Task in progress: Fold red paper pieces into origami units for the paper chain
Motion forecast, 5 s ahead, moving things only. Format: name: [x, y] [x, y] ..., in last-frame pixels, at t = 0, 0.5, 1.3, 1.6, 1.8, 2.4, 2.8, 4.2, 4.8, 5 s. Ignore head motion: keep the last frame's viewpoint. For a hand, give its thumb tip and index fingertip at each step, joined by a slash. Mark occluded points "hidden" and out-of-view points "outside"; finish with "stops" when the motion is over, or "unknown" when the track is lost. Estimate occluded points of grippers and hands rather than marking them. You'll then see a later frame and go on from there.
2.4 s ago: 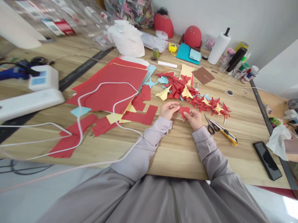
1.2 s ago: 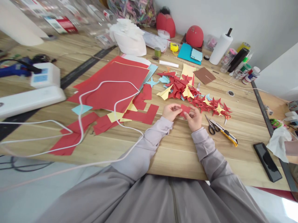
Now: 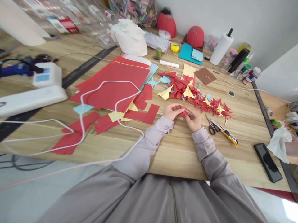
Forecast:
right hand: [185, 114]/[185, 108] [185, 112]/[183, 115] [187, 111]/[186, 110] [185, 113]/[184, 111] [183, 114]/[183, 112] [184, 114]/[183, 112] [183, 114]/[183, 113] [183, 114]/[183, 115] stops

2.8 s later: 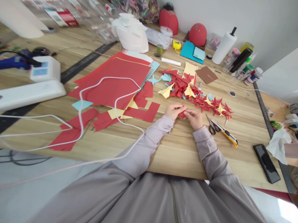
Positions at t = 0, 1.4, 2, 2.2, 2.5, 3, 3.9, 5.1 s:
small folded red paper piece: [182, 114] [182, 115] [182, 115] [182, 115] [182, 115] [183, 115] [184, 115] [188, 114]

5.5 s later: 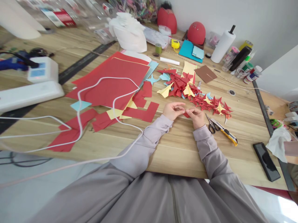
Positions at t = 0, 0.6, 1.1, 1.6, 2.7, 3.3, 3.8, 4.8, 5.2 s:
right hand: [187, 111]/[188, 114] [189, 110]/[190, 113] [187, 112]/[189, 114] [191, 111]/[194, 116] [186, 114]/[188, 111] [191, 109]/[191, 110] [187, 112]/[187, 114] [190, 110]/[191, 112] [190, 109]/[192, 112]

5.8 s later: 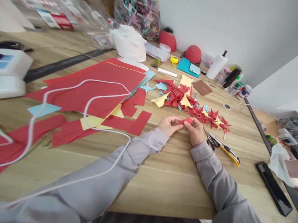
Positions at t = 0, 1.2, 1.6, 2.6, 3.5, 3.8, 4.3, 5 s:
small folded red paper piece: [186, 122] [188, 125] [186, 129] [186, 120] [183, 123] stops
left hand: [185, 126]/[184, 122] [187, 130]/[187, 123] [186, 134]/[186, 124] [186, 127]/[184, 118] [185, 122]/[182, 119] [184, 122]/[183, 118] stops
right hand: [186, 122]/[187, 122] [186, 123]/[186, 126] [183, 125]/[185, 128] [186, 122]/[186, 126] [184, 123]/[185, 120] stops

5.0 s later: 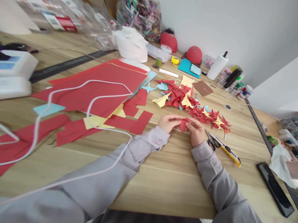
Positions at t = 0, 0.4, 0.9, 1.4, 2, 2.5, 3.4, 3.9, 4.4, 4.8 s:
right hand: [186, 124]/[187, 119] [185, 125]/[185, 124] [187, 123]/[186, 121] [186, 123]/[186, 126] [185, 123]/[186, 126] [184, 123]/[185, 126] [189, 122]/[190, 125] [190, 122]/[191, 125] [190, 121]/[189, 125] [190, 120]/[188, 124]

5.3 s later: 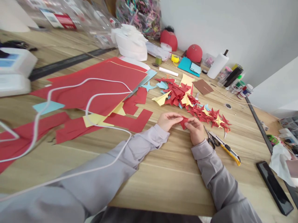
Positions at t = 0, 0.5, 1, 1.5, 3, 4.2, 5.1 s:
left hand: [184, 119]/[182, 117] [182, 117]/[180, 117] [184, 120]/[185, 116] [184, 122]/[183, 121] [183, 123]/[187, 120] [181, 122]/[184, 121] [183, 121]/[184, 121]

